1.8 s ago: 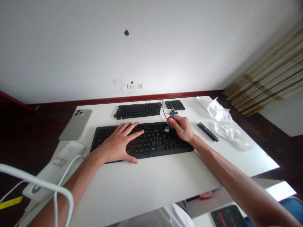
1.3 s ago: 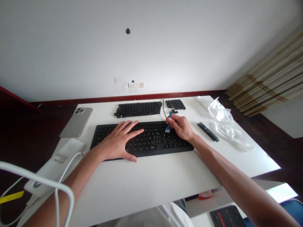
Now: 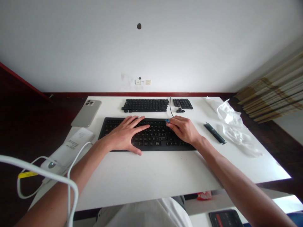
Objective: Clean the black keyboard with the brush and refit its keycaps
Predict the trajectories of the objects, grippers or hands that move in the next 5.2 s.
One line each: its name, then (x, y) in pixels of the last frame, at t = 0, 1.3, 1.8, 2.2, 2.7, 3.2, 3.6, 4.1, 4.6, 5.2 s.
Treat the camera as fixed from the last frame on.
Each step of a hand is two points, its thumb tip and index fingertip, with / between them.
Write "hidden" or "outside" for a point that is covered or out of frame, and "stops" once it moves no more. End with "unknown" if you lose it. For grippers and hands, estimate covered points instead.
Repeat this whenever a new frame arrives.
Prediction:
small blue brush with white bristles: (168, 122) (182, 118) (178, 122) (178, 124) (178, 129) (177, 131) stops
right hand: (168, 124)/(172, 130) (180, 113)/(179, 121) (175, 118)/(178, 124) (175, 123)/(177, 128) (175, 134)/(173, 133) (175, 136)/(174, 135) (175, 137)/(174, 136) stops

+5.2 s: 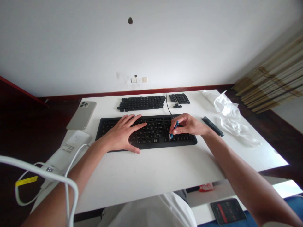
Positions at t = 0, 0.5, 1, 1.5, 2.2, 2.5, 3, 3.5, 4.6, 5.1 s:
small blue brush with white bristles: (174, 129) (174, 129) (174, 129) (175, 129) (174, 130) (174, 131) (175, 131) (175, 131) (178, 124) (177, 129)
right hand: (173, 135)/(171, 134) (173, 135)/(171, 133) (173, 135)/(171, 134) (173, 134)/(171, 133) (173, 135)/(172, 135) (174, 137)/(171, 135) (174, 137)/(171, 135) (175, 135)/(172, 136) (179, 124)/(175, 128) (176, 125)/(177, 134)

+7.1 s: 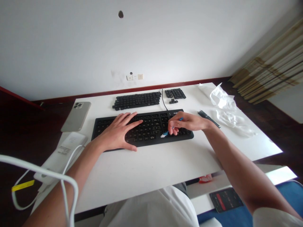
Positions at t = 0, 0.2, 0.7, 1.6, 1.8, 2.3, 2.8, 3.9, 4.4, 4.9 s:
small blue brush with white bristles: (171, 128) (172, 127) (172, 128) (173, 127) (172, 127) (175, 130) (176, 132) (177, 126) (175, 130) (181, 131)
right hand: (170, 125)/(172, 135) (170, 125)/(172, 135) (170, 126)/(172, 135) (170, 125)/(172, 135) (170, 126)/(170, 135) (171, 130)/(175, 139) (171, 130)/(176, 141) (173, 122)/(180, 133) (174, 128)/(174, 140) (174, 127)/(185, 138)

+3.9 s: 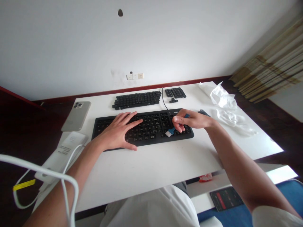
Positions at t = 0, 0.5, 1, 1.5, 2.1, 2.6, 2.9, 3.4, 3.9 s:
small blue brush with white bristles: (177, 125) (175, 129) (181, 130) (179, 127) (180, 124) (176, 114) (176, 104) (176, 116) (176, 124)
right hand: (173, 121)/(180, 132) (173, 128)/(174, 139) (173, 126)/(185, 137) (173, 127)/(182, 134) (172, 124)/(185, 129) (173, 117)/(178, 121) (175, 103)/(170, 110) (171, 112)/(178, 120) (170, 119)/(180, 127)

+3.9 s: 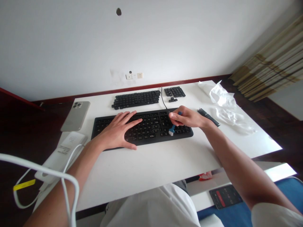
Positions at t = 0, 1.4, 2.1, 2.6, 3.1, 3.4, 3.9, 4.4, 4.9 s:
small blue brush with white bristles: (176, 123) (182, 114) (184, 137) (182, 137) (182, 137) (185, 137) (182, 137) (185, 134) (182, 134)
right hand: (170, 118)/(180, 126) (187, 109)/(175, 112) (182, 135)/(179, 140) (181, 135)/(176, 140) (180, 136)/(176, 140) (183, 135)/(179, 140) (180, 136)/(176, 139) (183, 133)/(178, 132) (180, 133)/(176, 132)

